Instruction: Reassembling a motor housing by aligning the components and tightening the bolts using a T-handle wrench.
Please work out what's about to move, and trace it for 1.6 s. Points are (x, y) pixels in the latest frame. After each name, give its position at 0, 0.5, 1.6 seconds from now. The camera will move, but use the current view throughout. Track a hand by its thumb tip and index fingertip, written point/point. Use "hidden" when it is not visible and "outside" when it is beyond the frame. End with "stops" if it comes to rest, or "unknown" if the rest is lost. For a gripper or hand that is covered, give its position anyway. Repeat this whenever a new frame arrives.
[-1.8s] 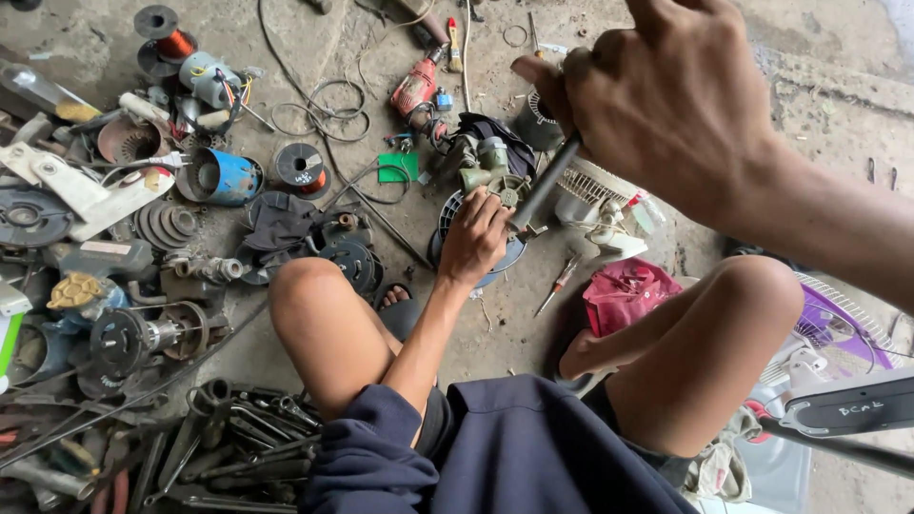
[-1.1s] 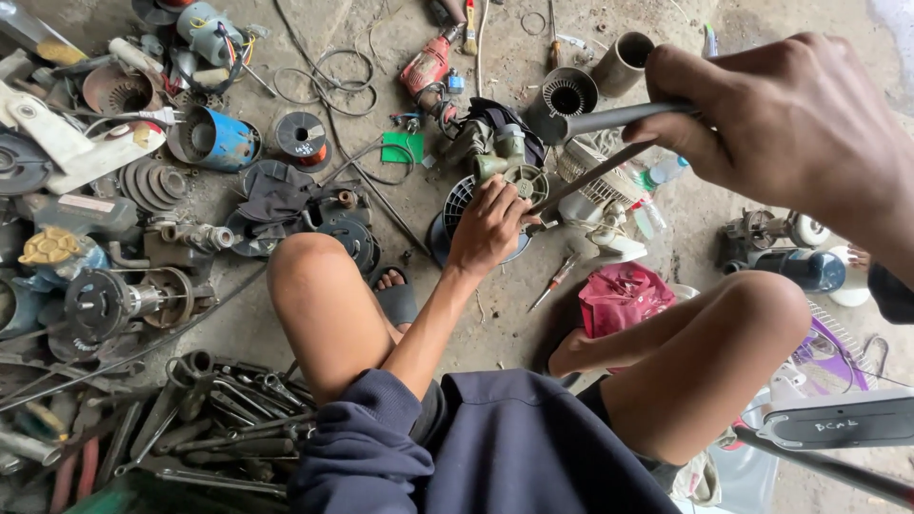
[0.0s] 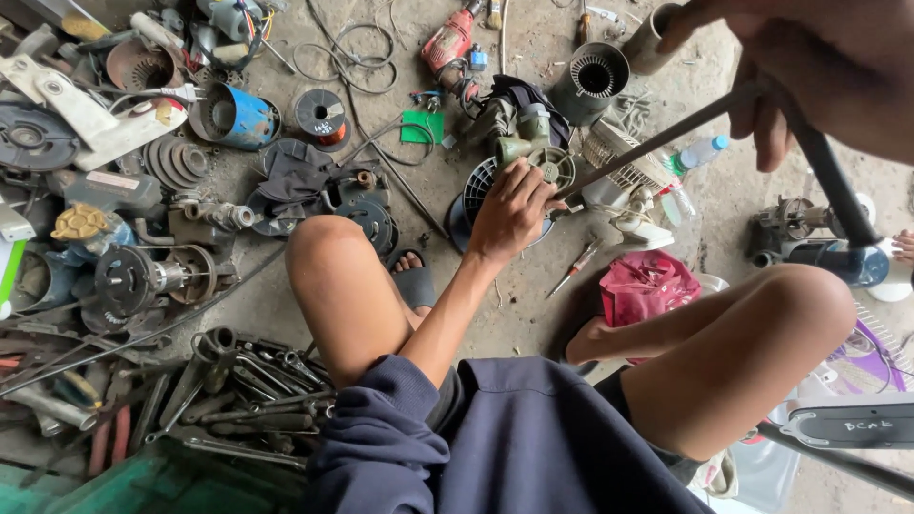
dark metal T-handle wrench: (678, 130) (674, 159) (644, 96)
right hand: (751, 4)/(665, 41) (708, 169)/(779, 120) (672, 22)/(733, 34)

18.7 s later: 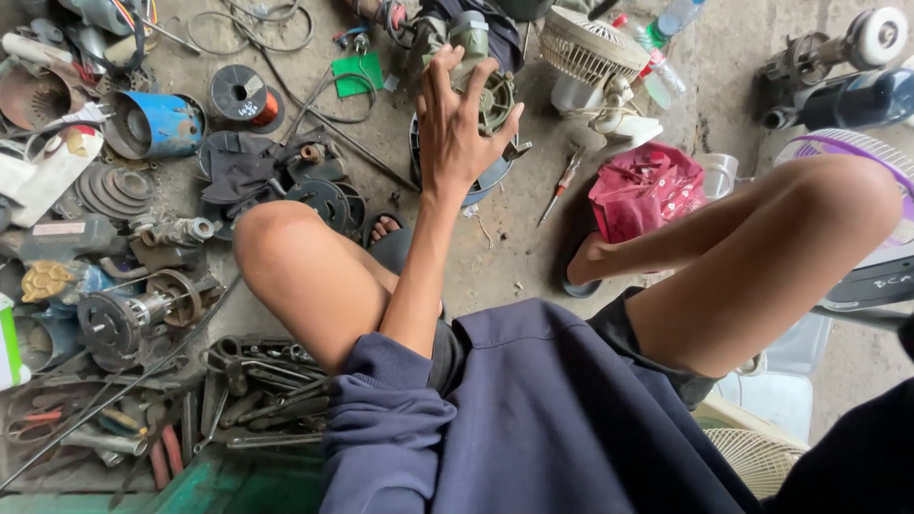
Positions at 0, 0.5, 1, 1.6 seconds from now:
dark metal T-handle wrench: hidden (570, 205) (495, 266) (513, 239)
left hand: (518, 109)/(495, 63) (519, 128)/(419, 57) (508, 139)/(428, 56) (516, 109)/(442, 43)

